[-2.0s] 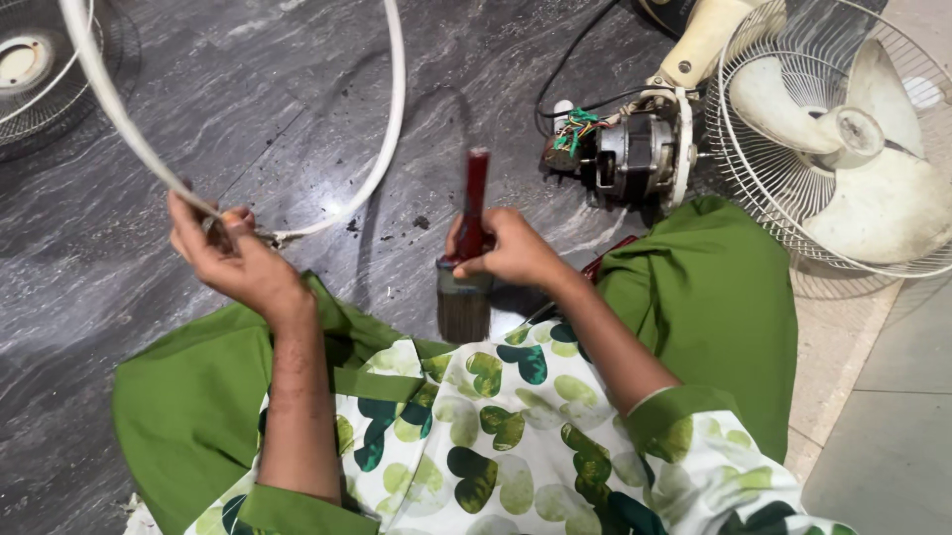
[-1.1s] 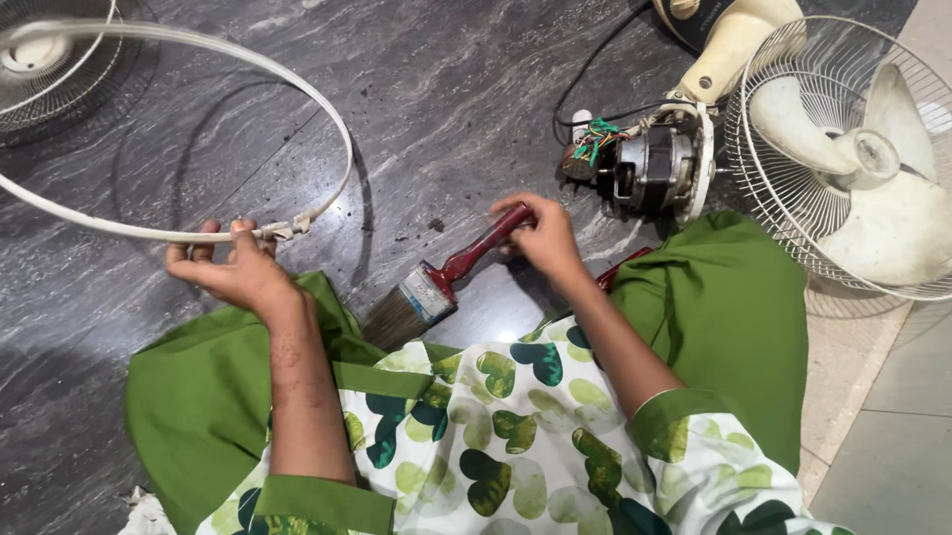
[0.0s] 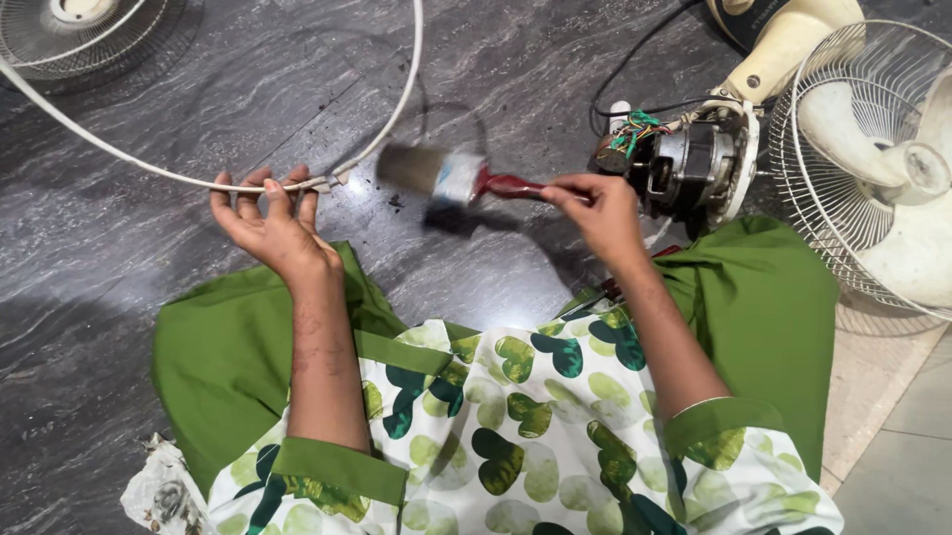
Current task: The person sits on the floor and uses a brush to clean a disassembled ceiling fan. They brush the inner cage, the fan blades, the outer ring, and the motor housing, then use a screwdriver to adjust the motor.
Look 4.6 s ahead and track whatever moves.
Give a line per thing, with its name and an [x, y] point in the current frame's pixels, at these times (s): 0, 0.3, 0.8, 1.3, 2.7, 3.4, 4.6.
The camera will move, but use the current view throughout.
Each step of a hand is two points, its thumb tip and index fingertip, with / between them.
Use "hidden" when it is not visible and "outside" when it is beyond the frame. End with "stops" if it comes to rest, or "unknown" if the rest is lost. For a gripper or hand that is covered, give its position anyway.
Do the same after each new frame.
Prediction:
white plastic fan guard ring: [193, 37] [174, 45] [152, 32] [147, 41] [186, 13] [210, 31] [246, 47]
paintbrush with red handle: [480, 181] [453, 229] [415, 190] [396, 248] [355, 161] [561, 118] [564, 195]
left hand: [255, 151]/[189, 138] [242, 167]/[185, 159] [225, 157]/[157, 149] [217, 163]/[151, 161] [249, 147]/[183, 137] [257, 151]/[199, 147] [278, 152]/[229, 149]
right hand: [526, 182]/[534, 176] [494, 211]/[503, 198] [464, 191]/[473, 172] [436, 238]/[443, 221] [396, 176]/[379, 153] [606, 143]/[573, 121] [641, 143]/[597, 147]

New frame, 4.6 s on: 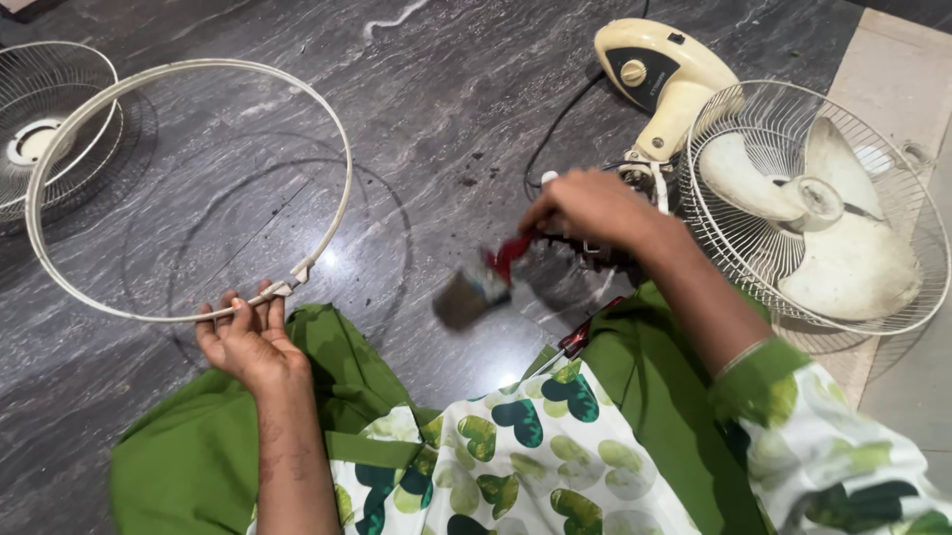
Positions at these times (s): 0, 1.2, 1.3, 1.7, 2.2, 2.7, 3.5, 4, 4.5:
white plastic fan guard ring: [189, 190] [306, 217] [306, 217] [316, 180] [352, 168] [432, 185] [764, 113] [832, 174] [738, 159]
paintbrush with red handle: [497, 267] [493, 241] [494, 243] [486, 260] [452, 315] stops
white wire fan grille: [815, 205] [815, 205] [815, 205] [815, 205] [815, 205] [815, 205] [815, 205] [815, 205] [825, 225]
white three-blade fan propeller: [815, 201] [815, 201] [815, 201] [815, 201] [815, 201] [815, 201] [815, 201] [815, 201] [825, 222]
left hand: [223, 275]/[179, 277] [295, 267]/[259, 267] [295, 269]/[262, 268] [282, 262]/[282, 257] [304, 258]/[298, 242] [365, 262]/[347, 232] [390, 265]/[382, 233] [401, 277]/[395, 248] [401, 293]/[395, 258]
right hand: [555, 214]/[519, 222] [529, 254]/[535, 224] [521, 267]/[539, 233] [519, 276]/[529, 263] [478, 314]/[468, 263] [511, 271]/[506, 253] [688, 208]/[685, 207] [738, 201]/[683, 205] [748, 210]/[704, 206]

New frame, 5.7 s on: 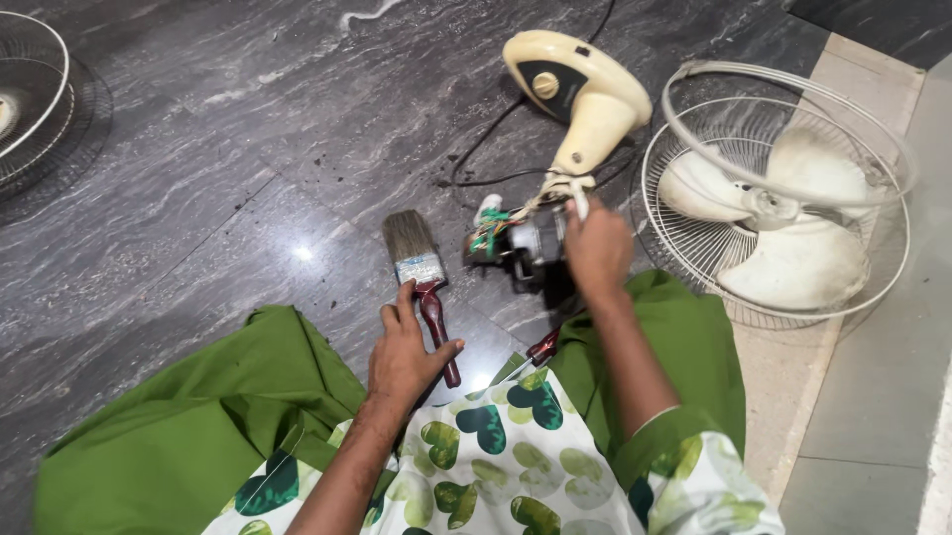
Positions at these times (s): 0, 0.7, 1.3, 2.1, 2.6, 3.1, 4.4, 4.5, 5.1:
paintbrush with red handle: [424, 290] [304, 224] [285, 215] [329, 233] [345, 235] [427, 233] [580, 239] [564, 236] [590, 208]
cream fan body with exposed motor: [570, 171] [440, 154] [442, 151] [491, 164] [497, 172] [489, 180] [476, 205] [469, 211] [442, 216]
left hand: [477, 328]/[405, 245] [340, 223]/[271, 197] [315, 212]/[255, 191] [350, 234]/[298, 209] [365, 242]/[321, 214] [435, 276]/[399, 215] [451, 252]/[465, 201] [434, 256]/[458, 207] [393, 252]/[377, 221]
right hand: [565, 189]/[578, 196] [457, 179]/[468, 170] [475, 167]/[477, 162] [528, 180]/[524, 184] [537, 186]/[552, 189] [460, 240]/[462, 190] [550, 204]/[528, 220] [530, 209]/[513, 230] [566, 183]/[559, 204]

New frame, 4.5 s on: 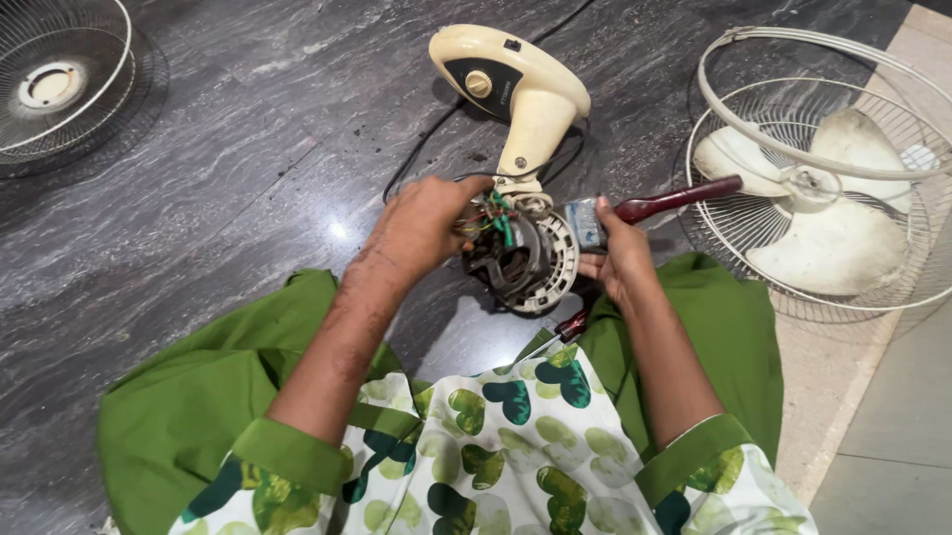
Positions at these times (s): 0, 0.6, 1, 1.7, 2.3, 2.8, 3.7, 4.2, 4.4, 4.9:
paintbrush with red handle: [632, 211] [665, 174] [586, 180] [639, 173] [681, 172] [599, 273] [655, 259] [641, 251] [691, 242] [677, 220]
cream fan body with exposed motor: [519, 174] [488, 177] [496, 171] [499, 172] [499, 171] [506, 174] [505, 169] [510, 168] [509, 171] [513, 159]
left hand: [475, 227]/[508, 168] [426, 218]/[409, 180] [416, 205]/[404, 181] [417, 196]/[400, 165] [423, 196]/[406, 169] [426, 198]/[410, 170] [429, 193]/[412, 164] [433, 193]/[416, 163] [460, 203]/[409, 152] [536, 245]/[414, 181]
right hand: [593, 175]/[568, 201] [647, 140]/[631, 169] [562, 168]/[584, 205] [568, 167]/[586, 160] [626, 163]/[641, 160] [553, 282]/[566, 256] [625, 231]/[638, 209] [589, 250]/[611, 222] [613, 231]/[637, 202] [612, 227]/[629, 215]

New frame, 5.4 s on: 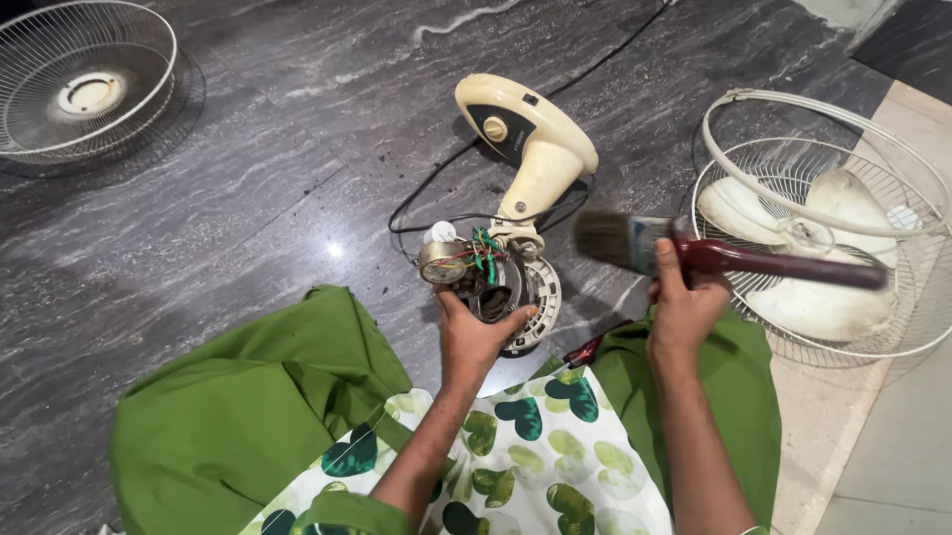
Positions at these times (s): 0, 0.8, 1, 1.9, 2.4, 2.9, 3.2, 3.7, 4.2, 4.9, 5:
paintbrush with red handle: [714, 254] [656, 194] [694, 165] [637, 138] [749, 164] [886, 303] [870, 296] stops
cream fan body with exposed motor: [518, 215] [529, 227] [527, 229] [550, 241] [546, 238] [533, 232] [537, 227] [518, 219] [519, 220] [543, 226] [542, 225]
screwdriver with red handle: [582, 354] [582, 354] [582, 354] [582, 354] [582, 354] [582, 354] [582, 354] [594, 346] [552, 300] [662, 304] [666, 289]
left hand: [548, 289]/[451, 248] [482, 280]/[461, 249] [477, 281]/[460, 249] [525, 317]/[482, 245] [527, 303]/[473, 225] [490, 282]/[453, 229] [493, 268]/[442, 218] [465, 226]/[406, 206] [447, 229]/[401, 216] [466, 287]/[457, 245] [437, 267]/[425, 246]
right hand: [655, 229]/[663, 233] [639, 178]/[655, 161] [641, 168]/[652, 163] [600, 168]/[613, 141] [738, 167]/[751, 146] [904, 308]/[899, 286] [726, 272]/[716, 251] [605, 329]/[601, 322] [572, 301]/[568, 287] [701, 319]/[690, 274] [697, 297]/[689, 266]

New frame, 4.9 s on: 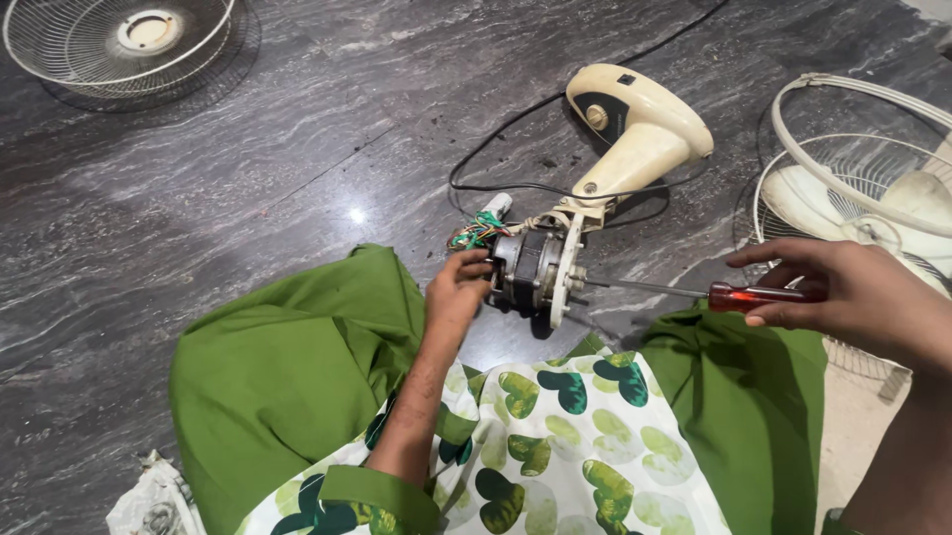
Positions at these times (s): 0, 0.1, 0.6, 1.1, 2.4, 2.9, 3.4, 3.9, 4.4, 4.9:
cream fan body with exposed motor: [585, 201] [584, 200] [584, 201] [597, 202] [538, 175] stops
screwdriver with red handle: [711, 296] [721, 278] [575, 196] [627, 203] [587, 188] [608, 229] [659, 218] [693, 225] [666, 224] [750, 258]
left hand: [496, 258]/[490, 214] [467, 235]/[455, 211] [436, 160]/[476, 187] [493, 181]/[481, 172] [586, 253]/[591, 198] [582, 308]/[536, 184] [563, 316]/[532, 196] [573, 306]/[530, 199] [568, 305]/[530, 207] [565, 308]/[526, 211]
right hand: [745, 316]/[737, 268] [746, 293]/[739, 259] [546, 222]/[588, 192] [589, 223]/[601, 201] [553, 248]/[561, 214] [590, 256]/[601, 235] [639, 243]/[657, 203] [713, 202]/[765, 183] [677, 216]/[732, 173] [813, 234]/[884, 221]

